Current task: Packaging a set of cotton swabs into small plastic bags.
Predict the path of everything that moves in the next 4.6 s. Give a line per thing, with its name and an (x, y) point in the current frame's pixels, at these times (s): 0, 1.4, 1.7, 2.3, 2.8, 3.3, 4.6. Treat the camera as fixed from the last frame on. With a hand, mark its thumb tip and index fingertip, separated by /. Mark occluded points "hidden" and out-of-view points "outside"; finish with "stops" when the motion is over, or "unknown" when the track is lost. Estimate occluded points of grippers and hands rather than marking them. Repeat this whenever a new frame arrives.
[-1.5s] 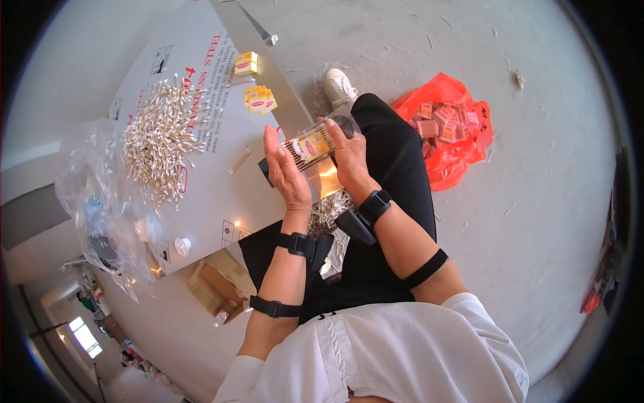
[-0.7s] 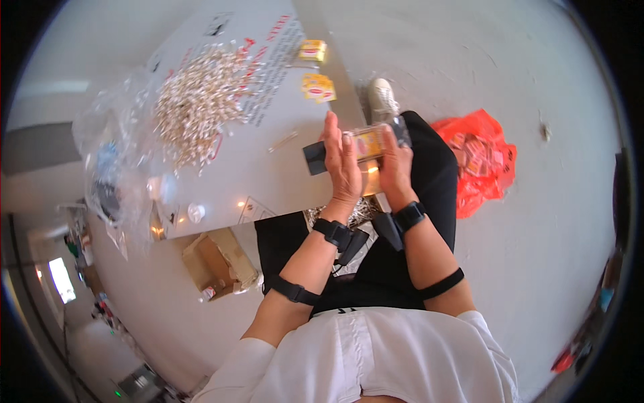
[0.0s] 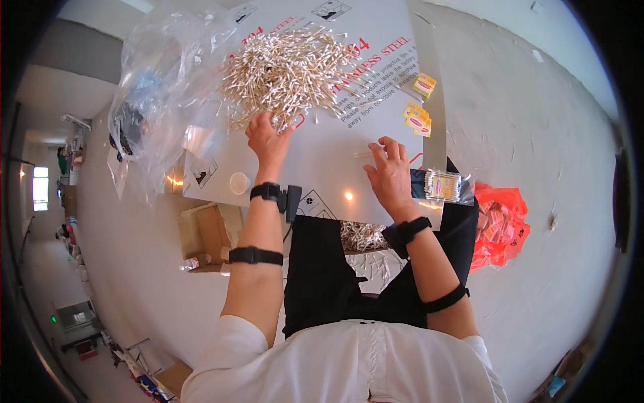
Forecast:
bunch of wooden cotton swabs: hidden (355, 161) (362, 161) (353, 162) (357, 165) (372, 165) (364, 169)
left hand: (287, 126)/(270, 113) (328, 150)/(326, 143) (350, 154)/(351, 146) (333, 174)/(333, 151) (320, 147)/(319, 144) (370, 171)/(364, 145) (346, 155)/(332, 131)
right hand: (369, 168)/(373, 147) (372, 157)/(372, 156) (371, 170)/(372, 164) (362, 175)/(367, 148) (367, 175)/(369, 153) (378, 174)/(385, 146) (393, 157)/(396, 141)

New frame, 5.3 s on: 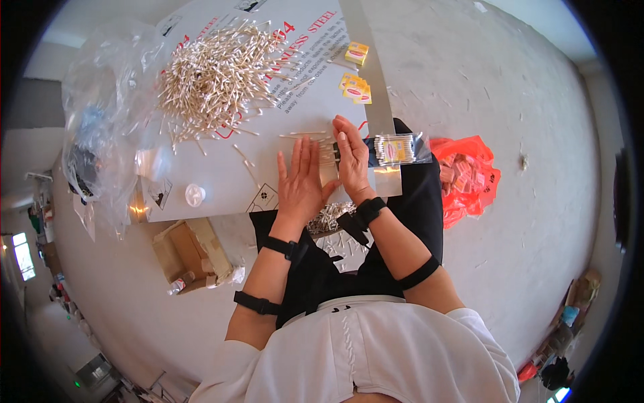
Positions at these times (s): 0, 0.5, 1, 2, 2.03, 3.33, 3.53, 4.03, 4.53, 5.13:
left hand: (334, 180)/(313, 143) (280, 129)/(266, 111) (294, 131)/(290, 112) (282, 129)/(280, 119) (280, 125)/(282, 118) (298, 168)/(293, 152) (297, 167)/(293, 152) (293, 165)/(291, 151) (308, 137)/(314, 125) (338, 161)/(321, 127)
right hand: (340, 133)/(335, 122) (339, 129)/(335, 114) (340, 127)/(334, 114) (347, 133)/(343, 118) (349, 133)/(343, 118) (337, 156)/(342, 157) (340, 158)/(342, 158) (344, 198)/(347, 195) (332, 184)/(326, 176) (360, 145)/(355, 137)

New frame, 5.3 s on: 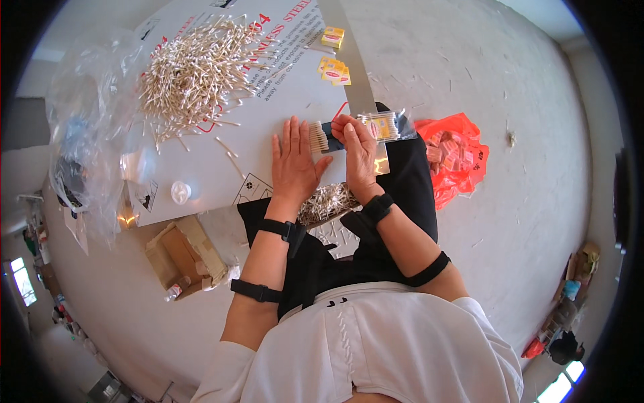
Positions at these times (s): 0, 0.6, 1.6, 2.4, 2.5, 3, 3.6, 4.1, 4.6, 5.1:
single cotton swab: hidden hidden hidden hidden hidden hidden hidden (313, 123) (304, 107) (306, 107)
left hand: (328, 157)/(303, 123) (291, 122)/(280, 104) unknown
right hand: (348, 123)/(339, 116) (330, 117)/(326, 103) (337, 147)/(334, 144) (337, 146)/(334, 141) (336, 141)/(333, 136) (332, 142)/(330, 137) (331, 134)/(329, 129) (327, 128)/(327, 127) (325, 117)/(323, 103) (333, 151)/(327, 124)

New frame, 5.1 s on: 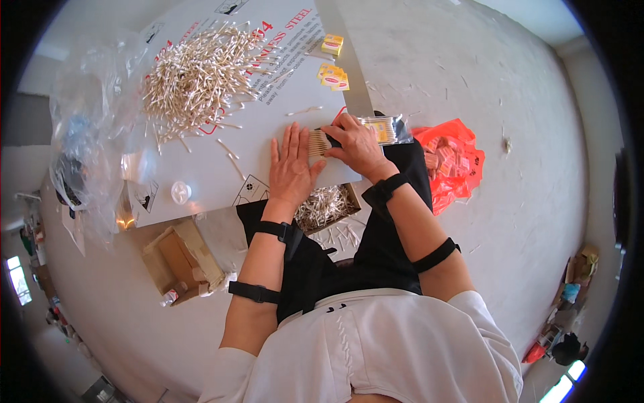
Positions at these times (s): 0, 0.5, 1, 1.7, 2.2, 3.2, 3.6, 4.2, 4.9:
small clear bag of cotton swabs with yellow label: (380, 130) (379, 130) (373, 132) (367, 133) (368, 134) (383, 131) stops
bunch of wooden cotton swabs: (316, 142) (332, 138) (348, 134) (346, 135) (352, 134) hidden hidden hidden hidden
right hand: (331, 155)/(325, 128) (360, 152)/(374, 111) (360, 153)/(370, 114) (395, 124)/(388, 115) (383, 117)/(378, 110) (327, 126)/(326, 113) (305, 141)/(307, 138) (302, 153)/(300, 126) (299, 156)/(299, 129)

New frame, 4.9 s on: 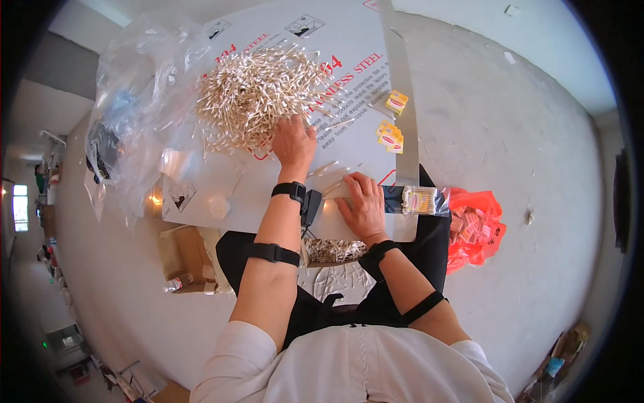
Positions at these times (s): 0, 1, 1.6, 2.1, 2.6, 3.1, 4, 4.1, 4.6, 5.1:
bunch of wooden cotton swabs: (331, 181) (340, 177) (342, 184) (349, 190) (344, 192) (351, 192) (353, 193) (352, 193) (351, 193) (356, 197)
left hand: (312, 128)/(298, 125) (331, 177)/(329, 165) (353, 205)/(337, 173) (359, 206)/(347, 171) (326, 180)/(315, 157) (330, 170)/(324, 149) (338, 182)/(321, 155) (336, 178)/(324, 154) (318, 164)/(320, 146) (362, 220)/(348, 182)
right hand: (340, 201)/(347, 177) (355, 185)/(362, 176) (351, 170)/(347, 166) (370, 195)/(371, 179) (369, 175)/(366, 160) (373, 175)/(371, 158) (383, 177)/(379, 162) (376, 176)/(373, 160) (376, 170)/(372, 157) (397, 186)/(388, 173)

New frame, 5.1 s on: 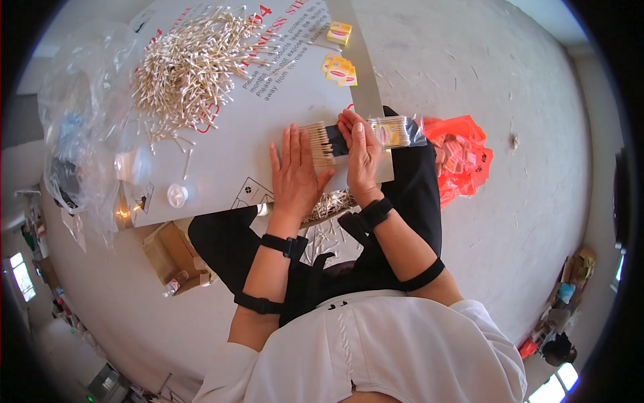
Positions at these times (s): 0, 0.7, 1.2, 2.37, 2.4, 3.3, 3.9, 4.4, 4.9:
left hand: (330, 169)/(303, 131) (310, 138)/(309, 113) (289, 124)/(274, 101) (328, 163)/(301, 127) (327, 163)/(300, 127) (293, 137)/(300, 118) (277, 163)/(275, 149) (276, 162)/(273, 148) unknown
right hand: (359, 122)/(346, 111) (338, 131)/(336, 112) (324, 118)/(321, 101) (349, 133)/(352, 130) (355, 133)/(358, 130) (330, 185)/(328, 171) (322, 184)/(319, 163) (323, 183)/(319, 161) unknown

